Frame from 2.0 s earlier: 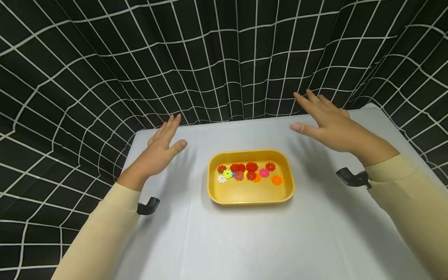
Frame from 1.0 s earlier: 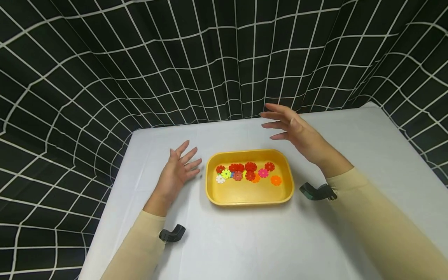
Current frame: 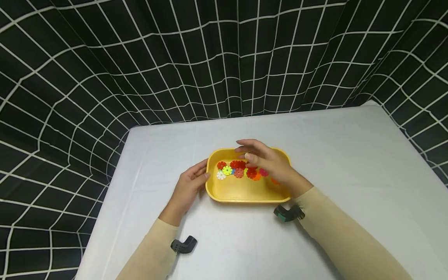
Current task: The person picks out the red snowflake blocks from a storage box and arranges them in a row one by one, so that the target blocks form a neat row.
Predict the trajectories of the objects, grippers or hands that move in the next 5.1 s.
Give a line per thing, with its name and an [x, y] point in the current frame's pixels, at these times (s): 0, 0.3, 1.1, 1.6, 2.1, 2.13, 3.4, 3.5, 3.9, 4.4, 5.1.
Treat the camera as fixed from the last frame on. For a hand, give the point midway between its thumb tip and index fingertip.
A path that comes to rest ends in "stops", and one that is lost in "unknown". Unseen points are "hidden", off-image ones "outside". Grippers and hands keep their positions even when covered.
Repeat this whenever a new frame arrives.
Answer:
red snowflake block: [239, 173] [239, 173] [239, 173] [239, 169] [239, 164] [239, 163] [260, 145] [264, 145] [280, 143] [297, 146] [302, 161]
right hand: [245, 149] [239, 158] [237, 168] [240, 171] [241, 163] [241, 162] [266, 143] [269, 142] [284, 140] [302, 142] [306, 157]

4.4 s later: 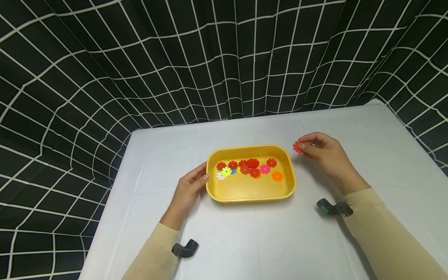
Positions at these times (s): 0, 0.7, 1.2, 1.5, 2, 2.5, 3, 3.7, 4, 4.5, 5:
red snowflake block: [298, 147] [303, 163] [302, 166] stops
right hand: [304, 143] [308, 158] [306, 163] [305, 164] [307, 164] [314, 150] [319, 142] [314, 139] [303, 137] [276, 139] [257, 138]

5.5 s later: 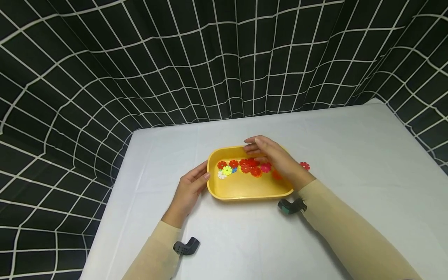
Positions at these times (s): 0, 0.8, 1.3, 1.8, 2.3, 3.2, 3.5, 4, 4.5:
red snowflake block: [253, 162] [253, 162] [251, 161] [251, 163] [251, 162] [253, 150] [254, 149] [254, 148] [268, 148]
right hand: [253, 141] [249, 162] [251, 160] [253, 163] [253, 163] [258, 149] [259, 147] [259, 145] [273, 145]

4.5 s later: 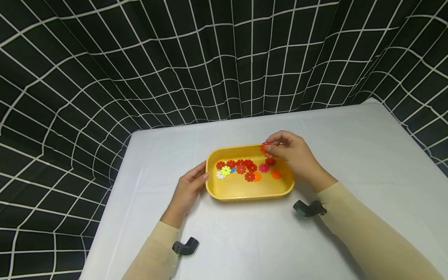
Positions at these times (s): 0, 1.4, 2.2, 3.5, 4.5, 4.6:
red snowflake block: [266, 148] [311, 157] [313, 165] stops
right hand: [270, 145] [317, 152] [317, 160] [319, 158] [321, 143] [321, 142]

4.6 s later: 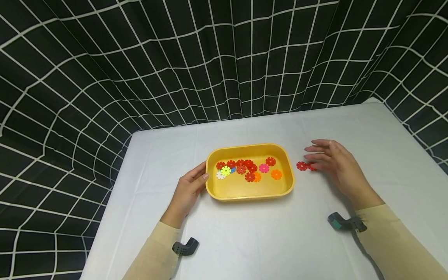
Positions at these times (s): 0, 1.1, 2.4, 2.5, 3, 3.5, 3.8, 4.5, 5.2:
red snowflake block: [252, 168] [252, 168] [252, 168] [252, 168] [251, 165] [249, 165] [249, 161] [250, 156] [266, 150]
right hand: [321, 142] [271, 145] [249, 171] [249, 172] [252, 170] [251, 168] [253, 162] [255, 153] [271, 148]

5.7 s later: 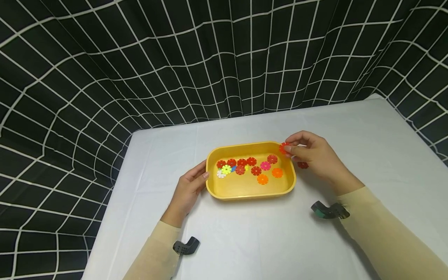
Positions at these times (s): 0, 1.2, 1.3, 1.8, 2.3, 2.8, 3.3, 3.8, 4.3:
red snowflake block: [285, 149] [326, 160] [326, 160] [325, 163] stops
right hand: [289, 145] [331, 154] [331, 155] [331, 159] [332, 157] [333, 156] [334, 150] [337, 141] [325, 140]

